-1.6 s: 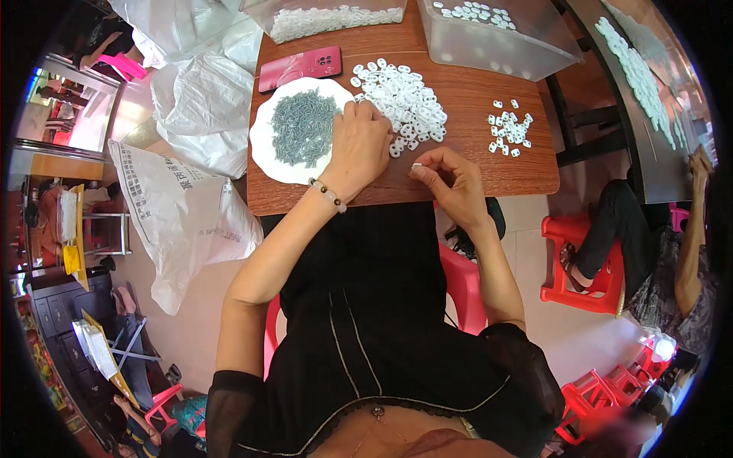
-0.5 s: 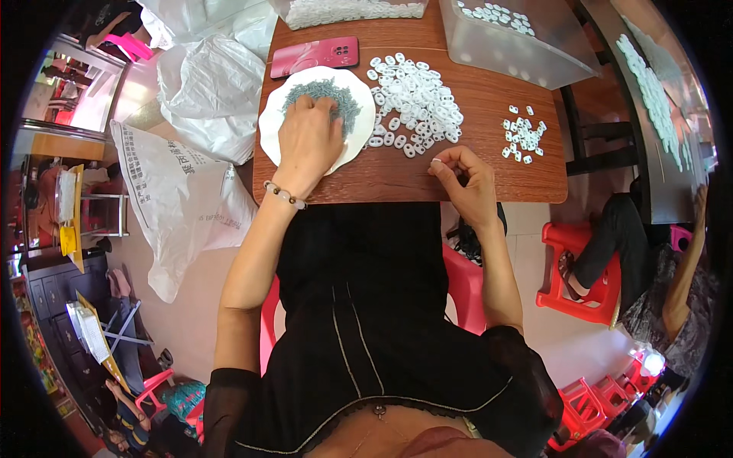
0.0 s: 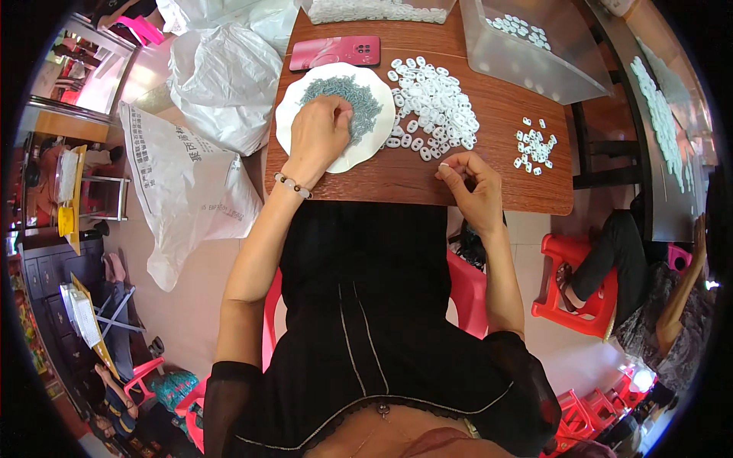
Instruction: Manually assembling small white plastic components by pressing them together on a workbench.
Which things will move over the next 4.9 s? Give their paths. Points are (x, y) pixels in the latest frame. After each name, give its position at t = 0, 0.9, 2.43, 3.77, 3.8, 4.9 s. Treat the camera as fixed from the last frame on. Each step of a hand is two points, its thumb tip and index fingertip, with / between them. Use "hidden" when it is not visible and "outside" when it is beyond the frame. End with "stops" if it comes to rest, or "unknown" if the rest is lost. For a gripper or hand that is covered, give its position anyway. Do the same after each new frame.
small white plastic insert: (443, 166) (424, 142) (429, 149) (431, 160) (431, 161) (425, 174)
left hand: (346, 114)/(345, 113) (374, 123)/(381, 122) (415, 155)/(417, 156) (416, 165)/(420, 166) (416, 165)/(420, 166) (412, 175)/(413, 176)
right hand: (443, 170)/(446, 168) (423, 148)/(422, 144) (432, 155)/(429, 149) (438, 164)/(431, 168) (437, 165)/(431, 169) (430, 179)/(427, 179)

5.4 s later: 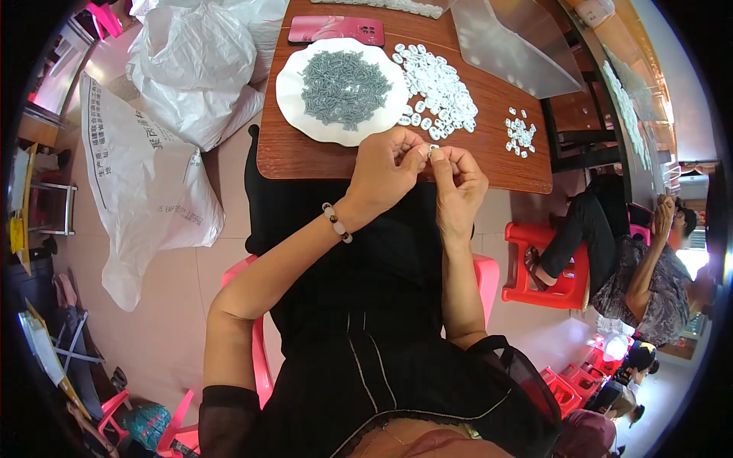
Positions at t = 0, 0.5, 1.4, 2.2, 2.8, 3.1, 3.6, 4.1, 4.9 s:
small white plastic insert: (433, 149) (436, 146) (429, 150) (441, 147) (456, 147) (459, 143) (461, 146) (462, 145) (454, 155)
white oval plastic shell: (404, 120) (404, 120) (404, 120) (404, 120) (404, 120) (405, 120) (417, 142) (420, 147) (422, 153)
left hand: (426, 150)/(424, 152) (423, 142)/(424, 150) (422, 148)/(421, 156) (418, 138)/(422, 151) (411, 147)/(407, 145) (419, 159)/(400, 128) (417, 160)/(408, 141) (418, 153)/(414, 142) (420, 155)/(418, 145)
right hand: (438, 151)/(433, 154) (442, 149)/(435, 151) (436, 152)/(430, 155) (447, 149)/(439, 152) (463, 149)/(454, 150) (467, 146)/(458, 147) (468, 148)/(459, 149) (467, 148)/(460, 150) (458, 160)/(456, 159)

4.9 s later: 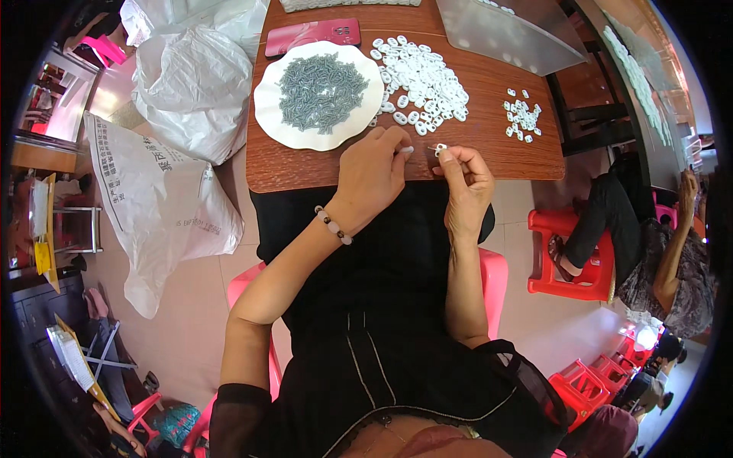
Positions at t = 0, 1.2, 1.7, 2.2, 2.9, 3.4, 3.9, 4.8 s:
small white plastic insert: (441, 149) (437, 159) (435, 158) (435, 159) (436, 160) (432, 165) (432, 179) (426, 178)
white oval plastic shell: (407, 150) (417, 155) (417, 155) (419, 156) (418, 156) (423, 164) (423, 174) (421, 171)
left hand: (406, 153)/(403, 142) (408, 151)/(420, 150) (410, 153)/(418, 150) (412, 154)/(420, 151) (413, 154)/(420, 152) (414, 160)/(421, 157) (415, 167)/(422, 171) (414, 165)/(420, 170)

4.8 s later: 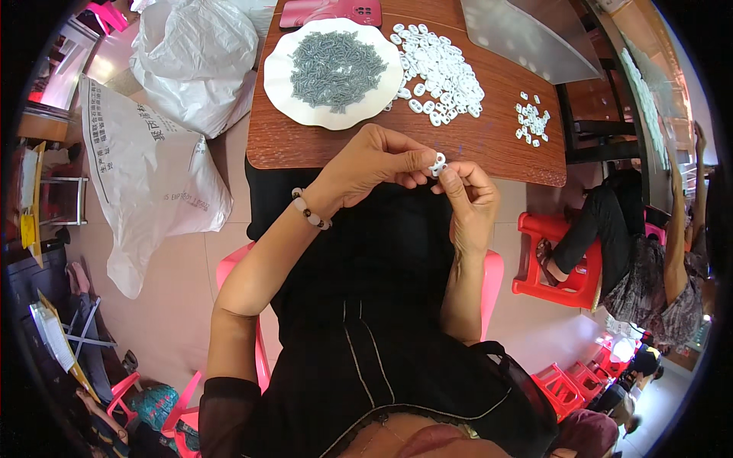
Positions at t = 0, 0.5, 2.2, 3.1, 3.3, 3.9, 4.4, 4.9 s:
small white plastic insert: (439, 169) (434, 179) (439, 180) (442, 184) (443, 185) (449, 187) hidden hidden
white oval plastic shell: (439, 161) (433, 173) (436, 174) (441, 178) (442, 179) (449, 181) (447, 170) (439, 162)
left hand: (432, 155)/(435, 161) (431, 168)/(429, 173) (432, 166)/(431, 180) (437, 172)/(430, 187) (438, 175)/(431, 190) (444, 178)/(441, 190) (439, 167)/(437, 181) (427, 153)/(431, 170)
right hand: (447, 171)/(442, 172) (438, 179)/(441, 182) (434, 184)/(432, 151) (434, 193)/(432, 155) (434, 195)/(431, 159) (440, 193)/(437, 163) (439, 176)/(433, 157) (443, 174)/(432, 140)

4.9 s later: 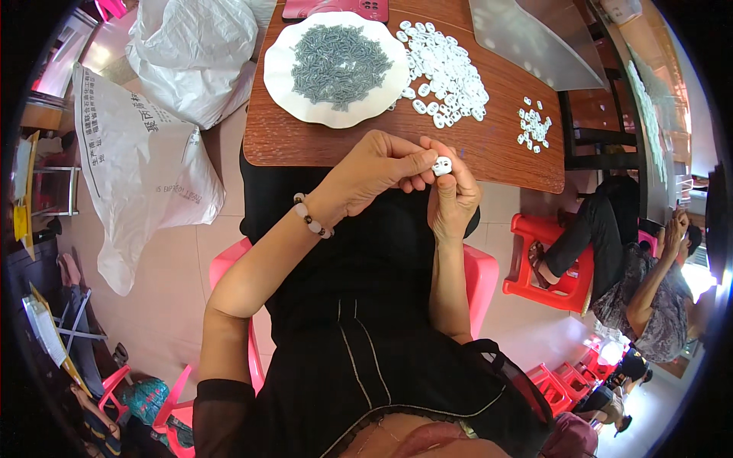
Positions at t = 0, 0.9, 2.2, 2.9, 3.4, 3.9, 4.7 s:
white oval plastic shell: (442, 166) (466, 132) hidden hidden hidden hidden hidden
white oval plastic shell: (439, 120) (439, 120) (439, 120) (436, 119) (437, 124) (423, 153) hidden
left hand: (431, 156)/(433, 174) (433, 141)/(438, 164) (431, 150)/(433, 168) (429, 148)/(433, 165) (428, 147)/(433, 156) (424, 142)/(430, 147) (431, 142)/(436, 148)
right hand: (447, 179)/(435, 143) (467, 133)/(462, 116) (455, 128)/(456, 116) (450, 124)/(451, 112) (443, 129)/(450, 118) (441, 155)/(443, 145) (450, 120)/(455, 111)

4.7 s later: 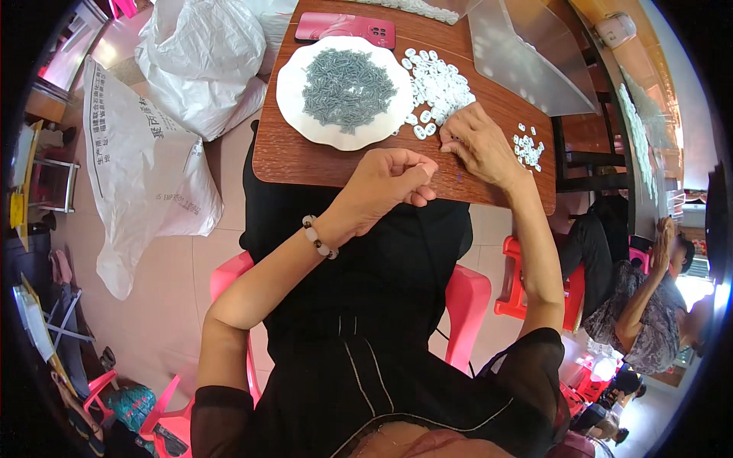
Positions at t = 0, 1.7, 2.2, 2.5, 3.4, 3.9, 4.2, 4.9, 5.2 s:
white oval plastic shell: hidden hidden hidden (385, 136) (385, 143) (385, 146) (398, 156) (405, 167) (404, 169)
small white plastic insert: hidden hidden (409, 120) (417, 138) (382, 94) (427, 131) (429, 158) (435, 166) (433, 168)
left hand: (431, 167)/(435, 173) (361, 96)/(361, 114) (399, 128)/(399, 132) (406, 141)/(402, 141) (372, 108)/(382, 120) (406, 143)/(408, 150) (417, 154)/(416, 161) (424, 165)/(422, 173) (423, 168)/(419, 175)
right hand: (448, 145)/(453, 137) (375, 108)/(377, 101) (422, 126)/(417, 121) (424, 142)/(417, 146) (393, 92)/(392, 89) (432, 129)/(426, 122) (437, 160)/(434, 158) (441, 166)/(438, 174) (439, 169)/(438, 176)

